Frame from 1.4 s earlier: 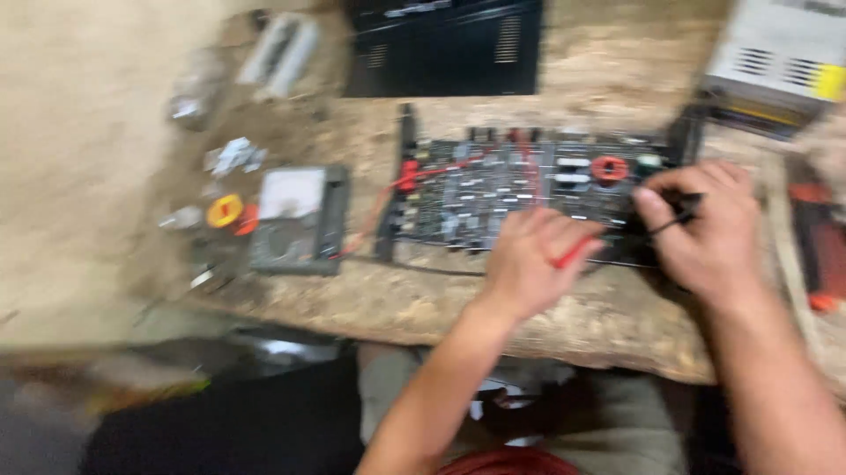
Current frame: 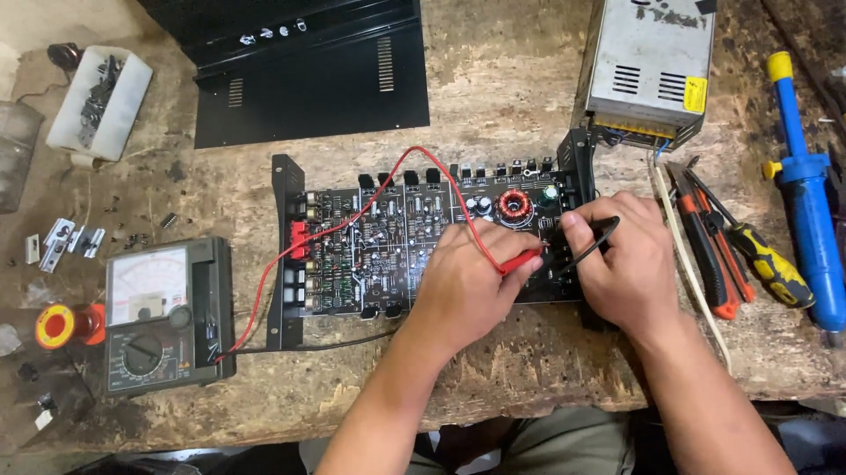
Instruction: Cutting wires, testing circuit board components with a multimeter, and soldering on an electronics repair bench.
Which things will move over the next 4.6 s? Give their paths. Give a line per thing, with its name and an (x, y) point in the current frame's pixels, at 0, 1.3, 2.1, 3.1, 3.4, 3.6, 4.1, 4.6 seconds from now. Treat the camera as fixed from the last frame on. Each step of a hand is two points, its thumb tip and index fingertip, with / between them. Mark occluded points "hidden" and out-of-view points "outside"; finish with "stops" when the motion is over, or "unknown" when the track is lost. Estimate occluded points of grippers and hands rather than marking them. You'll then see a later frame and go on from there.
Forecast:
red multimeter probe: (520, 261) (524, 280) (517, 245) (529, 213) (532, 206) (536, 203) (541, 199) (548, 191)
left hand: (531, 261)/(536, 250) (538, 275)/(541, 254) (537, 250)/(543, 231) (545, 222)/(545, 225) (549, 222)/(549, 221) (551, 220)/(549, 218) stops
right hand: (570, 213)/(573, 228) (573, 208)/(575, 220) (576, 225)/(579, 241) (569, 226)/(569, 238) (564, 228)/(568, 235) (564, 230)/(567, 236) (565, 232)/(568, 237) (577, 227)/(575, 226)

